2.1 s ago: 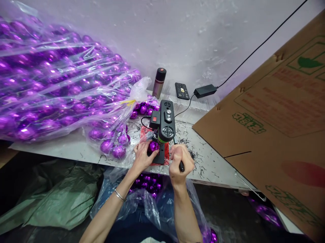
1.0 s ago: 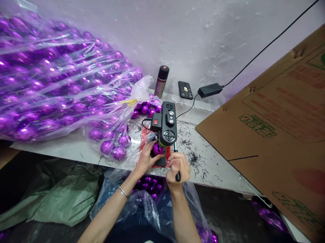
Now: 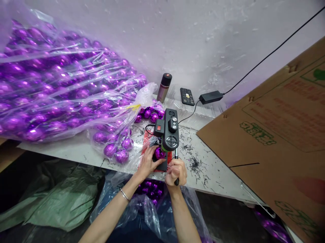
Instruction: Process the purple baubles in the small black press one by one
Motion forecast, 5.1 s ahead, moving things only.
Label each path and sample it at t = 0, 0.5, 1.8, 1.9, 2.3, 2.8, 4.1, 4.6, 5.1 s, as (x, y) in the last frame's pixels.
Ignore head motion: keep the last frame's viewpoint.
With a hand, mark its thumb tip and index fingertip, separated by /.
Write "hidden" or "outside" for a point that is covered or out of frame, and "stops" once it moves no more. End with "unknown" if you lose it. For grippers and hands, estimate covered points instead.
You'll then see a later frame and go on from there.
black press lever: (176, 180) (172, 179) (182, 178) (183, 178) (185, 177) (185, 178) (176, 180) (176, 180) (186, 177)
purple bauble: hidden hidden (140, 116) (139, 119) (148, 156) (160, 155) stops
left hand: (164, 158)/(159, 147) (164, 158)/(159, 147) (144, 117)/(139, 111) (143, 119)/(139, 115) (151, 157)/(146, 146) (161, 158)/(158, 146) stops
right hand: (176, 170)/(168, 173) (173, 170)/(166, 173) (179, 162)/(172, 173) (180, 161)/(173, 172) (181, 159)/(173, 169) (181, 161)/(173, 169) (176, 169)/(168, 171) (176, 170)/(167, 171) (182, 161)/(173, 170)

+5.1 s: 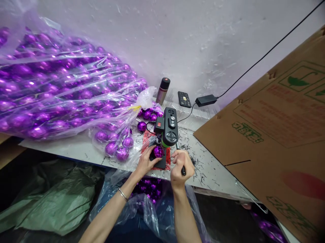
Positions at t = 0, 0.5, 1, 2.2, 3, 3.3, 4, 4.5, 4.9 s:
black press lever: (183, 170) (182, 171) (183, 170) (181, 171) (174, 175) (173, 174) (182, 170) (180, 171) (180, 171)
purple bauble: (158, 152) (169, 189) hidden hidden hidden hidden hidden hidden hidden
purple bauble: (142, 127) (142, 127) (146, 130) (159, 152) (159, 151) (159, 151) (163, 188) hidden hidden
purple bauble: hidden hidden hidden hidden hidden hidden hidden (126, 128) (135, 127)
left hand: (160, 157)/(157, 145) (142, 152)/(146, 141) (148, 134)/(144, 125) (160, 158)/(157, 146) (160, 158)/(158, 146) (160, 157)/(158, 146) (163, 200)/(164, 180) (131, 132)/(132, 125) (140, 130)/(134, 120)
right hand: (180, 155)/(172, 164) (179, 156)/(172, 165) (179, 155)/(172, 165) (177, 156)/(170, 164) (174, 165)/(166, 168) (172, 164)/(166, 168) (180, 155)/(172, 165) (177, 156)/(170, 164) (177, 156)/(170, 165)

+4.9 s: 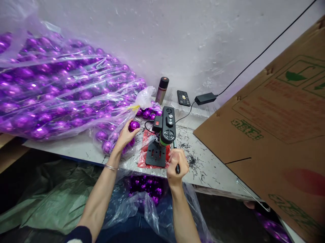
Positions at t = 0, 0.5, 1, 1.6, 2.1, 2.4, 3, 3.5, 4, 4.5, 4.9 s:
purple bauble: (134, 126) (136, 136) (147, 147) (156, 147) (158, 149) (158, 149) (158, 149) (158, 150) (161, 184) hidden hidden
purple bauble: (129, 141) (129, 141) (129, 141) (129, 141) (129, 141) (129, 141) (129, 141) (129, 141) (129, 141) (137, 139) (141, 138)
left hand: (140, 129)/(134, 120) (131, 133)/(135, 131) (145, 146)/(145, 142) (158, 153)/(154, 143) (161, 155)/(157, 145) (162, 156)/(158, 145) (161, 156)/(157, 145) (161, 156)/(157, 144) (140, 155)/(140, 144) (140, 140)/(140, 135) (145, 139)/(141, 134)
right hand: (174, 154)/(168, 163) (176, 152)/(169, 161) (177, 149)/(172, 160) (176, 151)/(170, 161) (175, 155)/(168, 163) (172, 160)/(165, 165) (173, 162)/(165, 166) (178, 154)/(170, 163) (176, 153)/(170, 162) stops

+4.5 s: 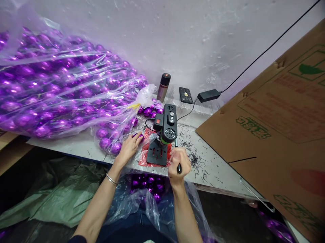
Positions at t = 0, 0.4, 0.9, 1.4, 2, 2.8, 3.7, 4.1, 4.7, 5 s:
black press lever: (179, 168) (180, 168) (185, 163) (184, 165) (176, 171) (174, 171) (180, 168) (178, 169) (180, 168) (183, 165)
purple bauble: (138, 137) (142, 137) (148, 145) (160, 148) (160, 148) (159, 148) (156, 194) hidden hidden hidden
purple bauble: (134, 122) (134, 122) (134, 122) (134, 122) (134, 122) (134, 122) (134, 122) (135, 119) (141, 132) (147, 139)
left hand: (142, 138)/(142, 133) (146, 138)/(142, 132) (147, 144)/(146, 139) (162, 154)/(158, 143) (162, 154)/(158, 144) (162, 154)/(159, 144) (138, 132)/(140, 125) (141, 123)/(141, 118) (138, 127)/(140, 127) (146, 136)/(146, 133)
right hand: (176, 153)/(170, 163) (177, 153)/(170, 163) (180, 146)/(175, 159) (179, 149)/(172, 159) (174, 158)/(168, 164) (173, 162)/(167, 165) (178, 153)/(171, 163) (176, 154)/(170, 164) (177, 153)/(171, 162) (178, 150)/(172, 160)

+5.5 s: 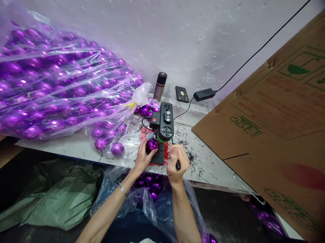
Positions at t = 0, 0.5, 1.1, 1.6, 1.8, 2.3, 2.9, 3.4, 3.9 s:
black press lever: (178, 164) (177, 166) (172, 170) (170, 169) (170, 169) (177, 166) (175, 166) (174, 167) (178, 163)
purple bauble: (152, 145) (156, 148) (157, 148) (157, 148) (157, 148) (161, 170) hidden hidden hidden
purple bauble: (122, 128) (122, 128) (122, 128) (122, 128) (122, 128) (122, 128) (131, 127) (138, 131) (141, 141)
left hand: (155, 149)/(150, 139) (159, 153)/(155, 142) (159, 154)/(155, 142) (159, 154)/(155, 143) (159, 154)/(155, 142) (159, 179)/(159, 160) (136, 131)/(136, 125) (142, 132)/(140, 125) (141, 139)/(140, 134)
right hand: (174, 150)/(167, 159) (173, 151)/(167, 160) (170, 159)/(163, 163) (170, 160)/(163, 164) (171, 159)/(164, 164) (174, 151)/(167, 159) (172, 152)/(166, 161) (172, 153)/(166, 161) (175, 148)/(169, 158)

